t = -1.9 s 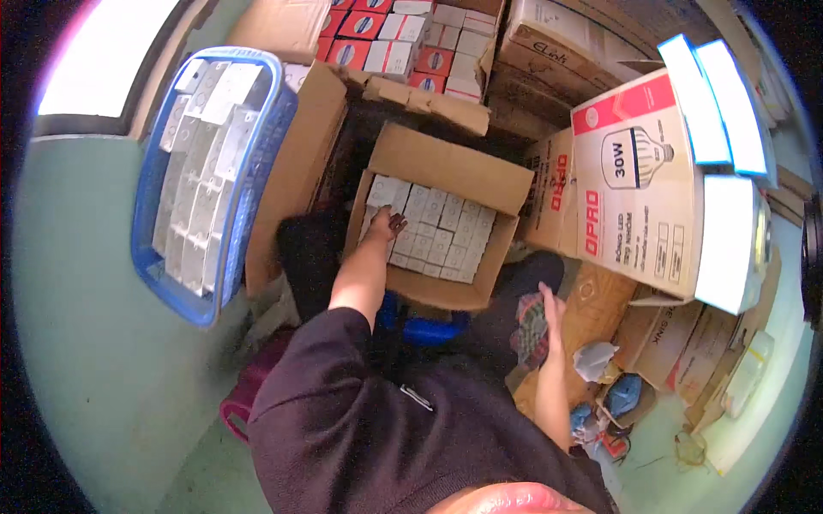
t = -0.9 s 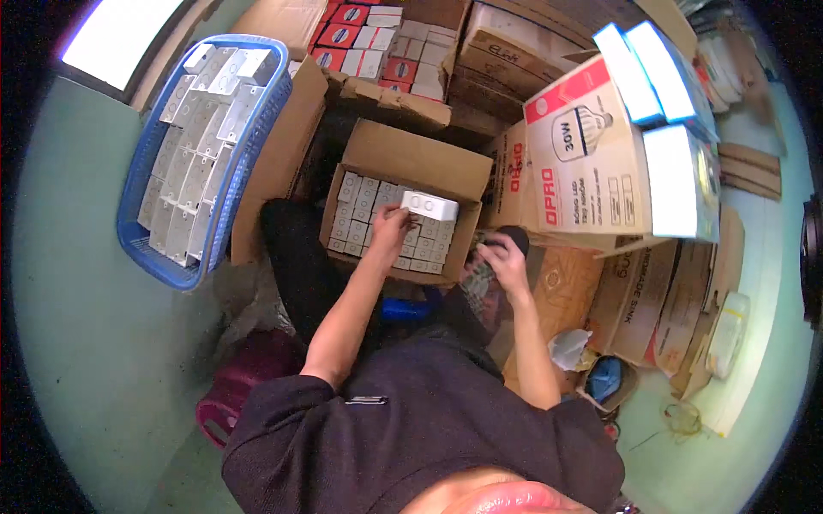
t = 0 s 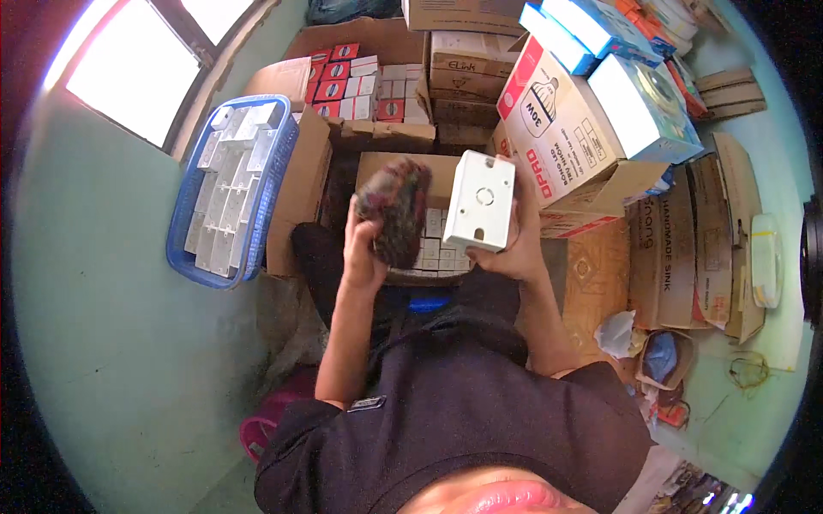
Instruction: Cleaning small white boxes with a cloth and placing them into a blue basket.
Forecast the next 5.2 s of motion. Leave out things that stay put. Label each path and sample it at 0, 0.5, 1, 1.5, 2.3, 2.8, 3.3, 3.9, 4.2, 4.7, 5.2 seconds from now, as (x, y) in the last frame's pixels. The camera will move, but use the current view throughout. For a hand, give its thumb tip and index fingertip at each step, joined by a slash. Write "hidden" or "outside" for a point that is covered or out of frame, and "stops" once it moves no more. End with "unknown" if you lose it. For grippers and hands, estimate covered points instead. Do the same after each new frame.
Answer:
dark patterned cloth: (396, 209) (440, 201) (472, 230) (462, 220) (445, 171) (411, 197) (425, 220) (433, 227) (441, 247) (473, 252) (495, 236)
small white plastic box: (480, 200) (477, 194) (485, 184) (491, 187) (443, 234) (487, 185) (470, 205) (412, 212) (236, 189) (247, 193) hidden
left hand: (379, 218)/(391, 177) (413, 236)/(427, 208) (446, 235)/(452, 219) (454, 242)/(450, 209) (440, 198)/(444, 160) (385, 182)/(402, 163) (405, 216)/(408, 195) (408, 261)/(411, 209) (249, 213)/(219, 191) (252, 213)/(238, 198) (244, 206)/(247, 194)
right hand: (465, 254)/(512, 156) (456, 235)/(500, 156) (467, 210)/(515, 149) (465, 226)/(508, 159) (428, 256)/(450, 182) (451, 222)/(503, 145) (504, 211)/(449, 187) (405, 248)/(421, 192) (445, 213)/(450, 190) (481, 215)/(481, 213) (523, 200)/(518, 202)

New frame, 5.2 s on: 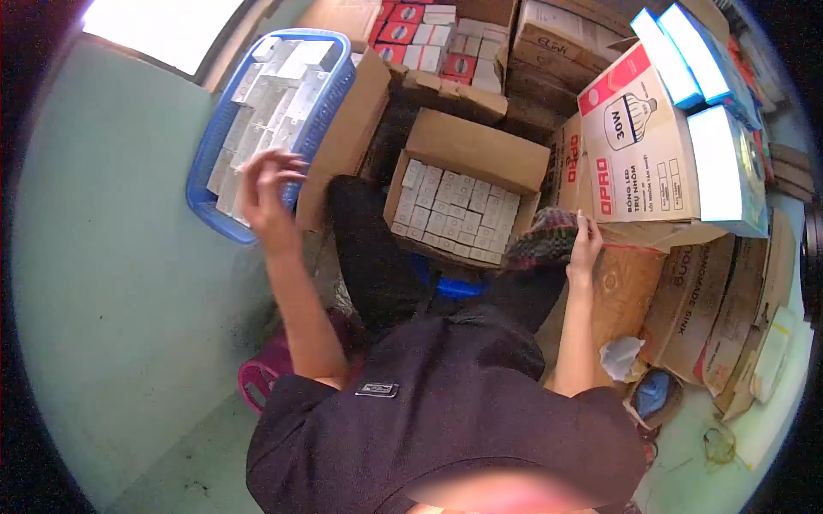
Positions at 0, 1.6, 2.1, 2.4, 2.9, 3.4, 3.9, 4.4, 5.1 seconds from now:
dark patterned cloth: (543, 240) (531, 234) (517, 257) (489, 254) (539, 246) (506, 270) (474, 240) (435, 186) (447, 209)
small white plastic box: hidden (480, 180) (488, 215) (534, 212) (537, 227) (539, 241) (503, 229) (444, 260) (488, 216)
left hand: (276, 164)/(282, 150) (452, 189)/(453, 173) (470, 233)/(481, 205) (491, 280)/(492, 221) (536, 298)/(537, 279) (529, 246)/(547, 220) (459, 236)/(482, 205) (413, 165)/(424, 159) (469, 209)/(463, 180)
right hand: (582, 214)/(576, 213) (528, 223)/(555, 187) (477, 277)/(509, 176) (526, 260)/(572, 169) (505, 286)/(549, 185) (508, 295)/(559, 192) (469, 271)/(534, 191) (446, 292)/(446, 221) (473, 267)/(508, 182)

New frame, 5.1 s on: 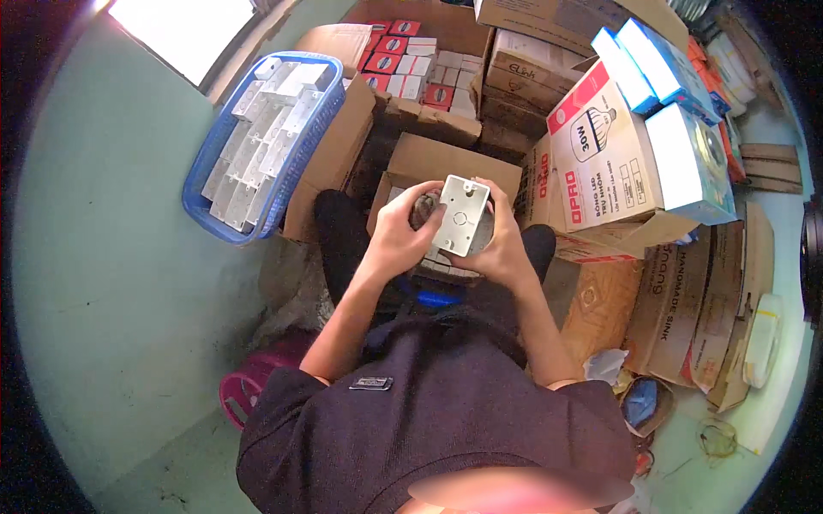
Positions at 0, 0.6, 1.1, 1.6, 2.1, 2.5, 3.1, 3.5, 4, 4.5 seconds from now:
dark patterned cloth: (424, 209) (400, 246) (322, 187) (241, 147) (240, 135) (514, 248) (546, 259) (556, 259) (554, 257) (537, 247)
small white plastic box: (462, 216) (505, 188) (367, 165) (267, 118) (262, 107) hidden hidden hidden hidden hidden
left hand: (444, 208)/(439, 184) (396, 216)/(419, 205) (345, 185)/(340, 159) (254, 124)/(252, 115) (247, 103)/(244, 101) (440, 174)/(440, 159) (395, 257)/(385, 259) (386, 260)/(390, 262) (401, 257)/(402, 256) (410, 215)/(407, 217)
right hand: (450, 260)/(479, 182) (474, 221)/(531, 167) (445, 248)/(481, 165) (518, 252)/(537, 229) (518, 252)/(539, 229) (520, 234)/(508, 227) (554, 247)/(547, 246) (559, 248)/(555, 246) (560, 245)/(556, 243) (542, 232)/(537, 232)

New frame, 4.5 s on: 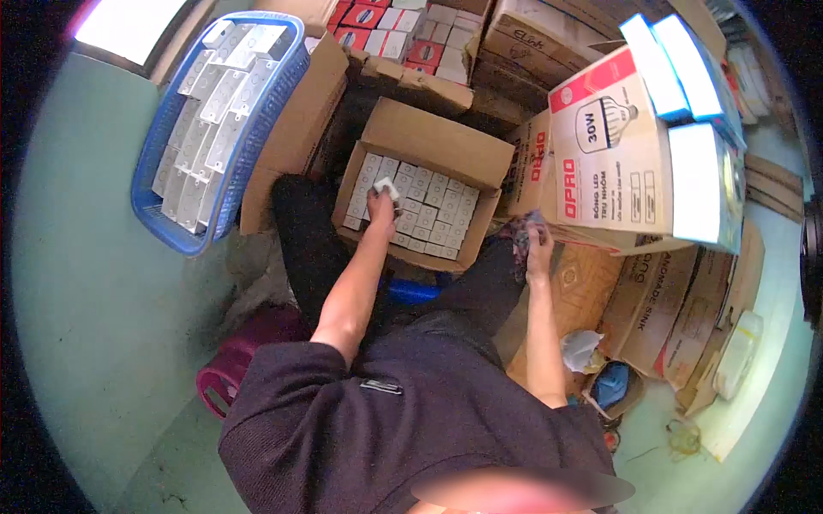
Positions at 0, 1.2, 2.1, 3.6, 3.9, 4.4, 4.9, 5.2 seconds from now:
dark patterned cloth: (522, 239) (411, 218) (403, 198) (438, 252) (411, 190) (435, 277) (430, 271) (472, 238)
small white plastic box: (386, 190) (496, 252) (479, 247) (463, 258) (435, 280) (544, 249) (532, 251) (508, 252)
left hand: (381, 189)/(379, 190) (406, 229)/(414, 207) (386, 177)/(407, 150) (432, 258)/(472, 218) (411, 175)/(426, 158) (428, 263)/(459, 229) (425, 256)/(452, 232) (467, 258)/(479, 205)
right hand: (530, 224)/(524, 221) (461, 280)/(526, 227) (457, 273)/(502, 229) (438, 301)/(479, 216) (431, 320)/(451, 237) (518, 297)/(562, 202) (474, 284)/(584, 219) (448, 280)/(545, 210)

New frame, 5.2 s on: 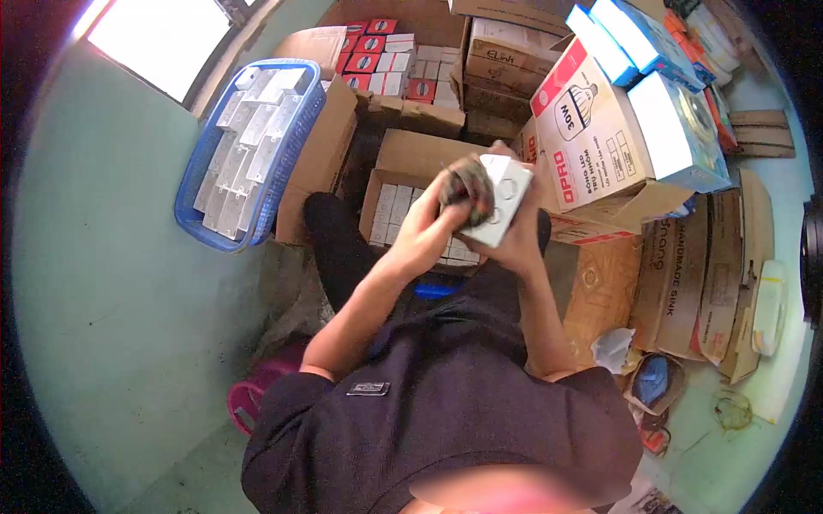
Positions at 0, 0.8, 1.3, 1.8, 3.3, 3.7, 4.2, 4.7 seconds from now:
dark patterned cloth: (467, 193) (468, 220) (489, 238) (481, 226) (495, 181) (496, 183) (487, 214) (515, 221)
small white plastic box: (498, 200) hidden hidden hidden (458, 206) (469, 222) (446, 177) (215, 159)
left hand: (464, 206)/(468, 169) (473, 237)/(499, 191) (478, 244)/(519, 214) (469, 226)/(509, 196) (486, 236)/(429, 154) (490, 250)/(456, 180) (481, 204)/(420, 133) (197, 156)/(209, 142)
right hand: (455, 234)/(518, 160) (451, 252)/(475, 182) (461, 251)/(480, 191) (470, 246)/(494, 194) (500, 194)/(494, 177) (499, 200)/(499, 182) (498, 203)/(497, 180) (530, 213)/(528, 200)

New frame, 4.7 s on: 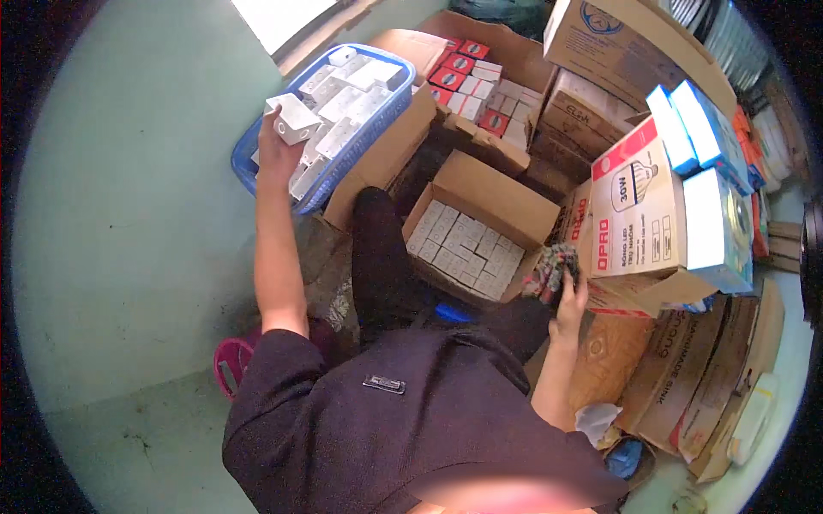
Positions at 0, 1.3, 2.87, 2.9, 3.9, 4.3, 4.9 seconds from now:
dark patterned cloth: (552, 272) (548, 288) stops
left hand: (278, 109)/(292, 100) (306, 103)/(289, 95) (314, 119)/(322, 112) (314, 118)/(323, 111) (324, 126)/(334, 123) (326, 128)/(337, 120) (455, 239)/(458, 229)
right hand: (568, 269)/(569, 257) (567, 286)/(567, 280) (566, 274)/(567, 273) (566, 274)/(567, 272) (566, 274)/(568, 273) (566, 273)/(566, 271) (564, 280)/(569, 280)

